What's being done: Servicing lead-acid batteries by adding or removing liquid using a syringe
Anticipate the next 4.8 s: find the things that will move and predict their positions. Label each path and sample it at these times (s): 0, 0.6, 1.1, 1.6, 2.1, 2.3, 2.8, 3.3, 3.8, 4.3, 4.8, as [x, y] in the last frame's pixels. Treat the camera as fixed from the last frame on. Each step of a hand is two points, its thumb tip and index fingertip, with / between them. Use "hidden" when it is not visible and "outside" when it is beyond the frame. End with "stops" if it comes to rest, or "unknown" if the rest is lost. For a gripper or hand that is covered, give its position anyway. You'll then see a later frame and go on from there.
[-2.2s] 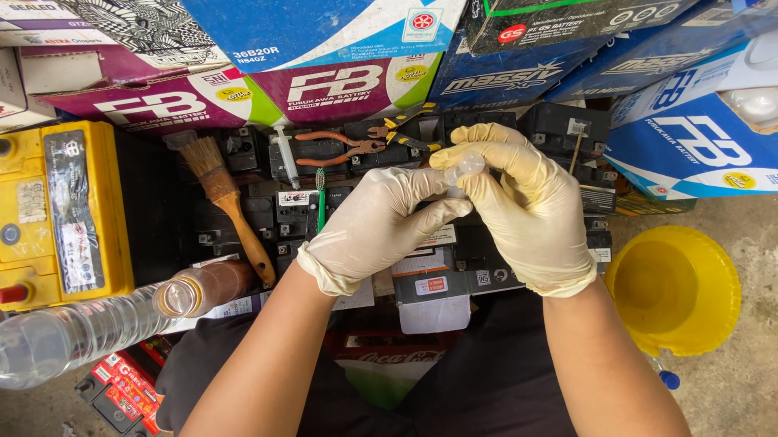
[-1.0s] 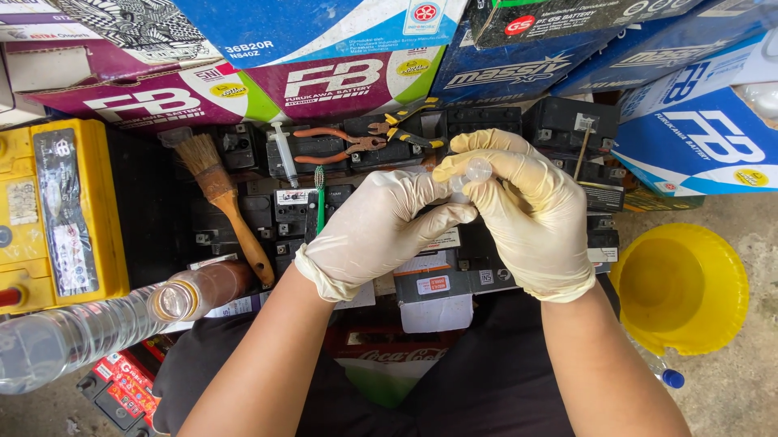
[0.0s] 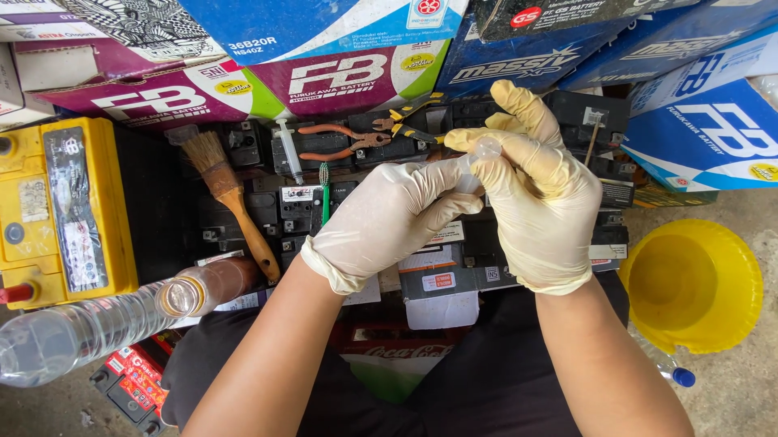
clear plastic syringe with green needle hub: [473, 168] [474, 163] [476, 166] [471, 170] [492, 180] [527, 185] [572, 298] outside outside [212, 432] [202, 408]
left hand: [474, 204]/[490, 180] [476, 204]/[490, 177] [470, 202]/[484, 189] [467, 204]/[481, 168] [448, 177]/[458, 149] [433, 175]/[444, 167] [381, 355]/[409, 362] outside/[283, 399] [162, 434]/[203, 406] [164, 386]/[208, 364] [159, 379]/[202, 351]
right hand: [478, 159]/[478, 143] [478, 141]/[474, 125] [481, 144]/[479, 134] [473, 156]/[473, 148] [497, 159]/[502, 144] [529, 173]/[561, 153] [654, 322]/[666, 321] outside outside outside/[223, 428] outside/[210, 421]

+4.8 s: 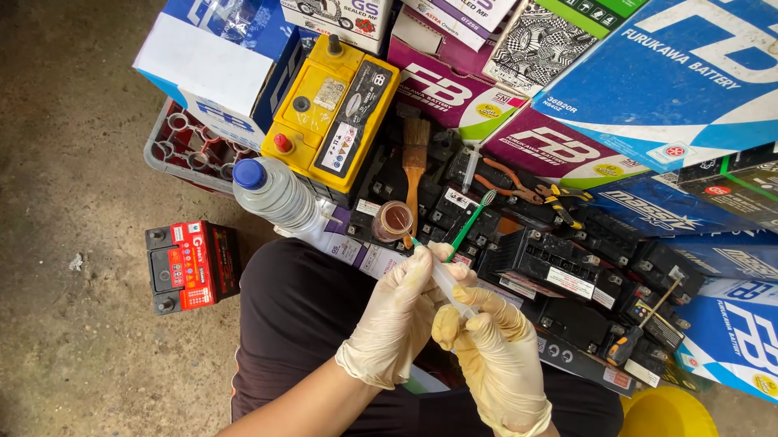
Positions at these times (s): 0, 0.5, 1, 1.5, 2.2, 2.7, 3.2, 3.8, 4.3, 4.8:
clear plastic syringe with green needle hub: [449, 285] [474, 292] [722, 325] [682, 295] [684, 291] [676, 275] [668, 267] [663, 263] stops
left hand: [422, 252]/[447, 252] [447, 251]/[473, 259] [605, 303]/[609, 273] [647, 247]/[643, 220] [648, 224]/[655, 212] [648, 285]/[671, 276] [644, 281]/[645, 279] [642, 278]/[634, 281] [645, 277]/[645, 276] [643, 276]/[646, 273]
right hand: [479, 322]/[459, 296] [449, 328]/[484, 274] [759, 325]/outside [689, 283]/[721, 286] [696, 280]/[724, 281] [653, 262]/[684, 257] [674, 257]/[671, 250] [669, 254]/[663, 249] [672, 250]/[669, 250] [673, 249]/[669, 248]

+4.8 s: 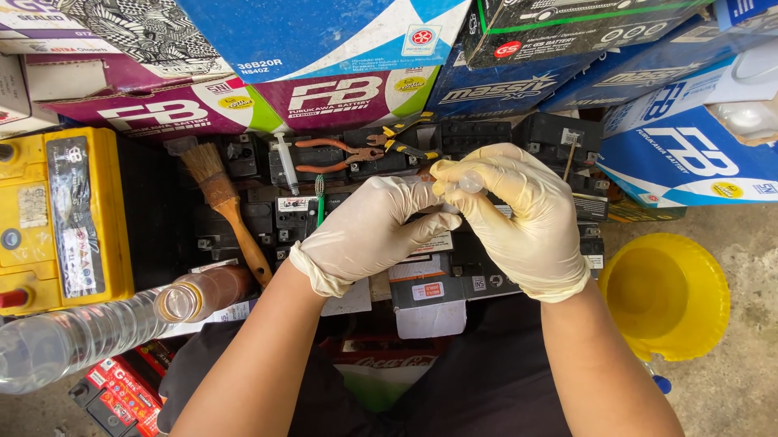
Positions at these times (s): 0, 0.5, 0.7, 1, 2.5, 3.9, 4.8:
clear plastic syringe with green needle hub: [459, 192] [456, 197] [455, 197] [459, 194] [461, 169] [475, 185] [521, 247]
left hand: [456, 221]/[464, 210] [455, 223]/[471, 206] [456, 223]/[467, 212] [467, 224]/[482, 205] [465, 212]/[459, 206] [465, 210]/[484, 152] [320, 345]/[352, 361]
right hand: [452, 183]/[449, 182] [449, 190]/[447, 188] [445, 188]/[439, 188] [450, 185]/[443, 185] [466, 139]/[448, 132] [473, 171]/[466, 162] [583, 256]/[600, 255]

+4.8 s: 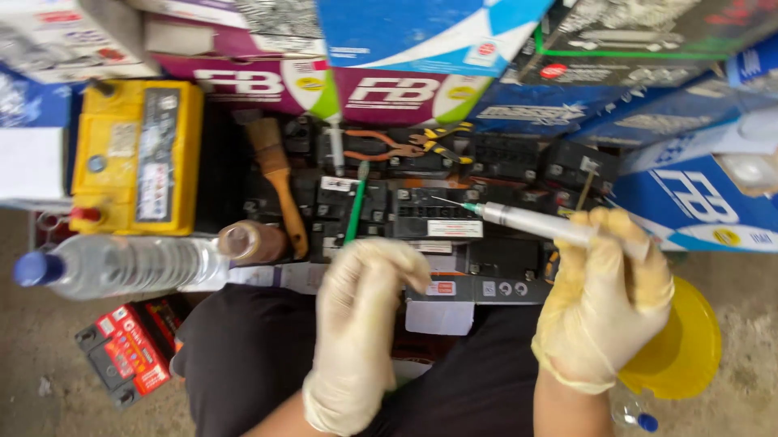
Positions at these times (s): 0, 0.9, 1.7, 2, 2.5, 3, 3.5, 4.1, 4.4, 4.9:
clear plastic syringe with green needle hub: [550, 227] [322, 298] [301, 286] [305, 277] [415, 286] [564, 214] [562, 199] [554, 194] [550, 195] [546, 197]
left hand: [390, 258]/[414, 275] [264, 271]/[289, 252] [250, 268]/[278, 243] [255, 264]/[283, 242] [365, 266]/[390, 261] [465, 278]/[445, 218] [461, 247]/[491, 174] [478, 234]/[501, 169] stops
right hand: [603, 239]/[618, 236] [368, 327]/[345, 289] [341, 306]/[324, 277] [348, 287]/[336, 275] [427, 298]/[440, 277] [600, 216]/[623, 191] [575, 192]/[605, 173] [567, 186]/[596, 167] [558, 186]/[587, 165] [549, 190]/[579, 168]

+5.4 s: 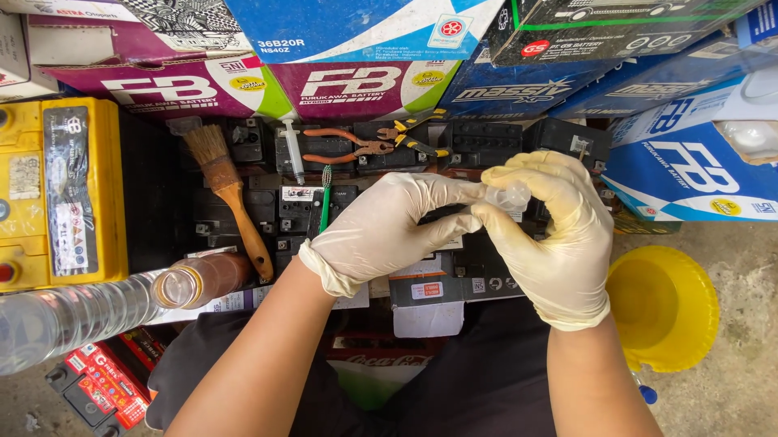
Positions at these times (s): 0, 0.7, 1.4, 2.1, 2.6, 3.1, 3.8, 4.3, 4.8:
clear plastic syringe with green needle hub: [502, 198] [484, 204] [492, 207] [496, 204] [487, 202] [484, 199] [484, 180] stops
left hand: [477, 226]/[498, 194] [469, 224]/[487, 205] [477, 226]/[479, 215] [481, 227]/[481, 221] [475, 226]/[479, 213] [486, 230]/[500, 187] [482, 211]/[497, 190] stops
right hand: [483, 193]/[503, 182] [484, 198]/[480, 192] [490, 207]/[493, 198] [499, 202]/[495, 194] [488, 197]/[481, 189] [490, 190]/[479, 183] [487, 161]/[483, 150] [495, 151]/[490, 142] [497, 156]/[487, 154]

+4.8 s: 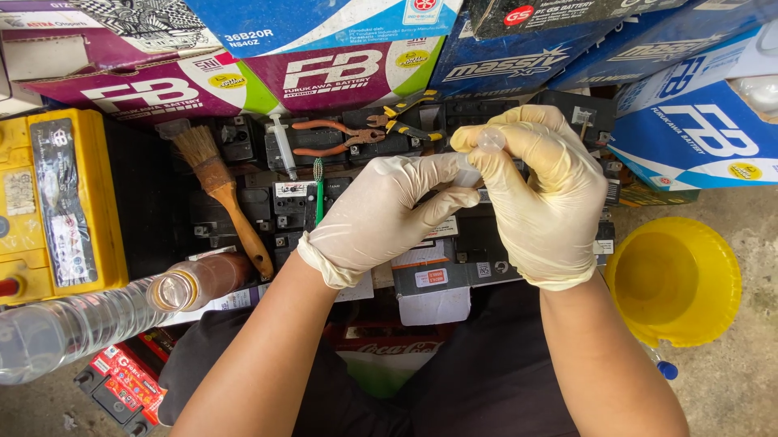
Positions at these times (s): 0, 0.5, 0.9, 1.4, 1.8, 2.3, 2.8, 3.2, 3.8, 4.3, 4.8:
clear plastic syringe with green needle hub: [472, 164] [471, 164] [472, 164] [477, 166] [487, 166] [486, 165] [479, 158] [479, 157] [483, 156] [559, 178] [466, 292]
left hand: [469, 199]/[479, 169] [468, 198]/[484, 165] [469, 197]/[484, 165] [474, 196]/[494, 167] [460, 182]/[485, 164] [466, 186]/[491, 160] [472, 196]/[486, 162] [473, 196]/[489, 171] [471, 201]/[487, 171] [435, 206]/[435, 127] [382, 367]/[425, 299]
right hand: [479, 135]/[468, 134] [479, 133]/[468, 131] [476, 136]/[466, 130] [487, 138]/[479, 143] [507, 131]/[493, 143] [501, 132]/[492, 135] [491, 123]/[476, 122] [492, 125]/[489, 123] [495, 123]/[490, 120] [626, 148]/[596, 139] [546, 300]/[554, 297]

